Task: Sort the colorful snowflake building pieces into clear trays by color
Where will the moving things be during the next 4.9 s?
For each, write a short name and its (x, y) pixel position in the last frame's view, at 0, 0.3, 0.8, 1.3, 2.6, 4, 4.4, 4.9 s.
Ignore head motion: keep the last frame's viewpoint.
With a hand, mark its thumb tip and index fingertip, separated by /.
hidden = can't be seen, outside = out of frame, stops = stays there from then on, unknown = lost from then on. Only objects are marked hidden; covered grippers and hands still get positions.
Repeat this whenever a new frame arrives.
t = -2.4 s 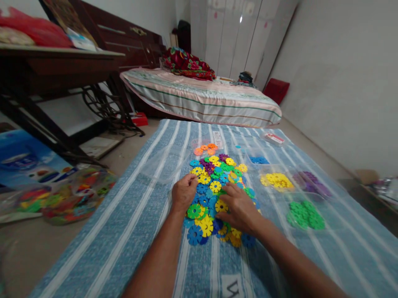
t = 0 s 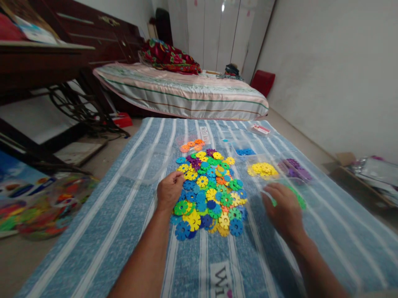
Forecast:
yellow snowflake piece: (236, 199) (236, 199) (237, 198) (246, 182) hidden hidden hidden hidden
green snowflake piece: (181, 208) (181, 208) (181, 208) (181, 208) (181, 208) (178, 209) (181, 209) (283, 194)
right hand: (265, 193)/(263, 191) (236, 203)/(232, 197) (235, 203)/(234, 196) (250, 178)/(252, 181) (218, 191)/(220, 195) (177, 215)/(181, 208) (184, 211)/(184, 213) (275, 184)/(273, 187)

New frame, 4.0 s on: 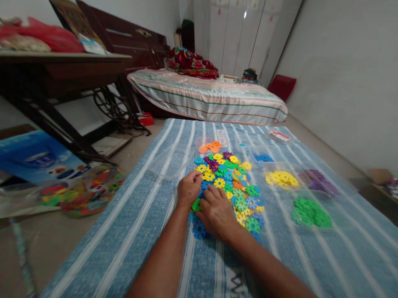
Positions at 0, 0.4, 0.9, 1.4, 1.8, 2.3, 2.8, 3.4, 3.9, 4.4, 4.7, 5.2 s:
green snowflake piece: (197, 205) (199, 205) (308, 204) hidden hidden hidden hidden hidden hidden hidden hidden hidden
green snowflake piece: hidden hidden (231, 217) (231, 217) (231, 217) hidden hidden (242, 207) (322, 209) hidden hidden hidden
right hand: (196, 211)/(199, 204) (202, 207)/(202, 209) (298, 193)/(296, 195) (230, 224)/(232, 219) (232, 220)/(233, 211) (231, 215)/(231, 218) (230, 216)/(229, 215) (241, 213)/(235, 214) (308, 198)/(308, 199) (260, 225)/(250, 216) (257, 221)/(248, 215) (255, 221)/(250, 220)

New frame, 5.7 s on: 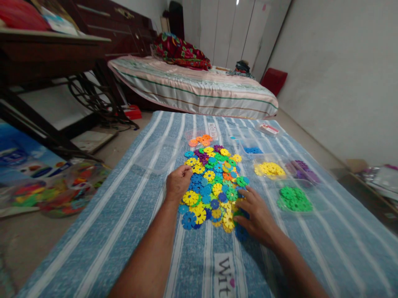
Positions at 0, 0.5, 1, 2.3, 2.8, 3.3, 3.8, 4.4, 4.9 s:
green snowflake piece: (238, 215) (239, 218) (300, 194) hidden hidden hidden hidden hidden hidden
yellow snowflake piece: (190, 198) (190, 198) (190, 198) (190, 198) (190, 198) (191, 198) (269, 170) hidden hidden
right hand: (237, 215)/(235, 210) (238, 220)/(236, 217) (287, 187)/(288, 188) (285, 189)/(284, 187) (185, 209)/(188, 200) (195, 201)/(190, 202) (262, 166)/(262, 165) (189, 207)/(192, 202) (187, 205)/(187, 203)

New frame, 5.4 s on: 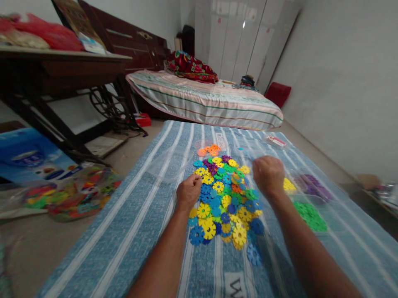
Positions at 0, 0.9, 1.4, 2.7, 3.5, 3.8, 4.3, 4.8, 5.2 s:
yellow snowflake piece: hidden hidden hidden hidden hidden hidden (208, 229) (284, 184) hidden
right hand: (254, 163)/(252, 167) (201, 216)/(200, 214) (215, 214)/(209, 217) (203, 229)/(208, 219) (309, 198)/(310, 201) (233, 224)/(230, 218) (206, 228)/(208, 225) (275, 178)/(274, 182) (227, 213)/(224, 211)

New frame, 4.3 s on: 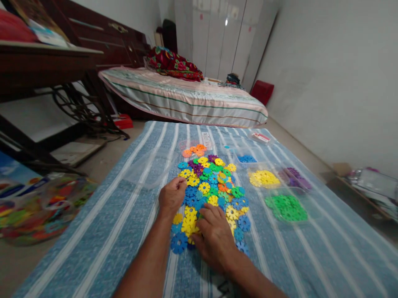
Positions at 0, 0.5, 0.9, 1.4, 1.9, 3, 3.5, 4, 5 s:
yellow snowflake piece: (193, 235) (267, 181) hidden hidden hidden hidden hidden hidden hidden
yellow snowflake piece: hidden (189, 228) (189, 228) (190, 228) (228, 203) hidden hidden hidden hidden
left hand: (184, 182)/(186, 181) (184, 183)/(187, 181) (184, 184)/(187, 183) (184, 184)/(188, 183) (184, 184)/(188, 183) (184, 184)/(187, 183) (185, 186)/(188, 186) (202, 189)/(204, 187) (187, 184)/(186, 179)
right hand: (191, 235)/(194, 232) (259, 176)/(258, 179) (213, 216)/(210, 214) (193, 233)/(191, 223) (233, 199)/(233, 201) (219, 218)/(215, 214) (231, 184)/(230, 182) (232, 186)/(228, 185) (231, 185)/(226, 188)

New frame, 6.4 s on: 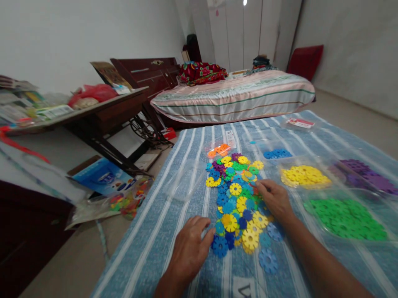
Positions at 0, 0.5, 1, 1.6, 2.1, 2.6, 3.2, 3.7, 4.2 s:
dark blue snowflake piece: (215, 241) (215, 243) (217, 239) (230, 239) (232, 237) (186, 193) hidden hidden (184, 191)
left hand: (213, 228)/(213, 229) (213, 249)/(218, 244) (218, 238)/(216, 241) (228, 248)/(231, 243) (232, 244)/(228, 248) (187, 192)/(186, 190) (195, 186)/(192, 190) (195, 196)/(193, 191) (243, 227)/(242, 222)

